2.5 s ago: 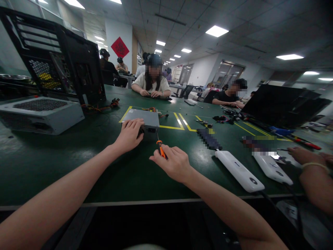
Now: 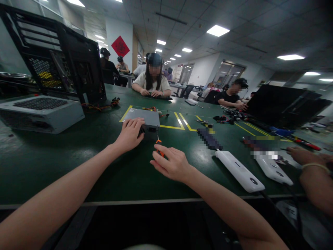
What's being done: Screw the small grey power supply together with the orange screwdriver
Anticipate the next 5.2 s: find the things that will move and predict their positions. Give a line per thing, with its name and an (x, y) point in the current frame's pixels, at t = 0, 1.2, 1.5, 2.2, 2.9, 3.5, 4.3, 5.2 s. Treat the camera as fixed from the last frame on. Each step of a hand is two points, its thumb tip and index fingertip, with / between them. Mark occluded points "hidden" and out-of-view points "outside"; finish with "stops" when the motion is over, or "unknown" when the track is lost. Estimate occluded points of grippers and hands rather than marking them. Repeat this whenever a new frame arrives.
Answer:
right hand: (153, 162)/(154, 155) (158, 157)/(151, 154) (156, 154)/(160, 150) (156, 158)/(155, 153) (156, 158)/(155, 156) (159, 155)/(156, 151) (160, 153)/(157, 148) (158, 157)/(153, 154)

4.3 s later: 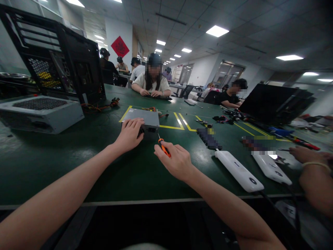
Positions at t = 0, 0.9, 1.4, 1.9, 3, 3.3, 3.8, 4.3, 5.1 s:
right hand: (160, 153)/(156, 148) (158, 157)/(153, 154) (156, 156)/(156, 149) (154, 161)/(155, 154) (160, 155)/(157, 150) (163, 148)/(165, 143) (161, 152)/(161, 148) (160, 155)/(158, 151) (162, 152)/(160, 148)

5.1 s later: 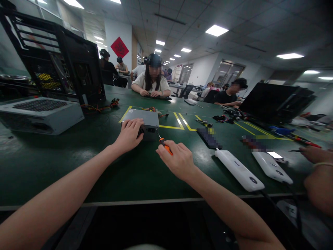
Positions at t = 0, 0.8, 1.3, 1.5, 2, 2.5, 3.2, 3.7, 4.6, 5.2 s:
right hand: (161, 152)/(159, 148) (161, 153)/(158, 148) (161, 153)/(157, 149) (159, 155)/(157, 151) (159, 155)/(156, 150) (159, 156)/(156, 151) (160, 153)/(159, 148) (161, 150)/(162, 146) (158, 155)/(158, 151) (156, 158)/(156, 155)

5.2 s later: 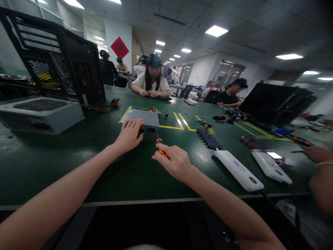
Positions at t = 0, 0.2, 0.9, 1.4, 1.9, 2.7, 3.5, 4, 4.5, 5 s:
right hand: (156, 158)/(156, 155) (156, 159)/(151, 153) (156, 155)/(160, 151) (160, 156)/(155, 150) (162, 153)/(157, 148) (163, 151)/(159, 146) (158, 157)/(156, 153) (159, 155)/(157, 151) (161, 155)/(158, 150) (162, 151)/(160, 146)

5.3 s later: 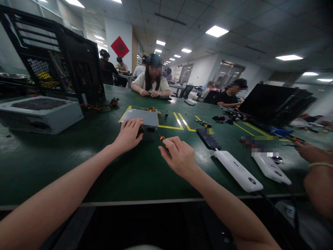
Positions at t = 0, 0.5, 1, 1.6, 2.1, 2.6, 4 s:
orange and black screwdriver: (163, 141) (163, 141) (160, 143) (160, 142) (157, 144) (160, 145) (154, 150)
right hand: (162, 148)/(163, 143) (161, 151)/(161, 144) (159, 154)/(156, 150) (159, 153)/(156, 150) (155, 161)/(151, 156) (155, 157)/(155, 153) (149, 171)/(148, 156)

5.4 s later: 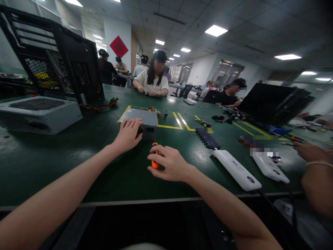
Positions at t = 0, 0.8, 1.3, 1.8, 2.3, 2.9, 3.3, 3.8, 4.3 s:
orange and black screwdriver: (155, 151) (154, 149) (163, 144) (160, 144) (158, 146) (163, 144) (162, 143) (165, 144) (164, 145)
right hand: (149, 169)/(149, 159) (148, 168)/(147, 157) (158, 153)/(157, 149) (157, 153)/(157, 147) (156, 157)/(154, 152) (161, 151)/(157, 145) (160, 151)/(155, 144) (159, 151)/(158, 144) (159, 153)/(156, 148)

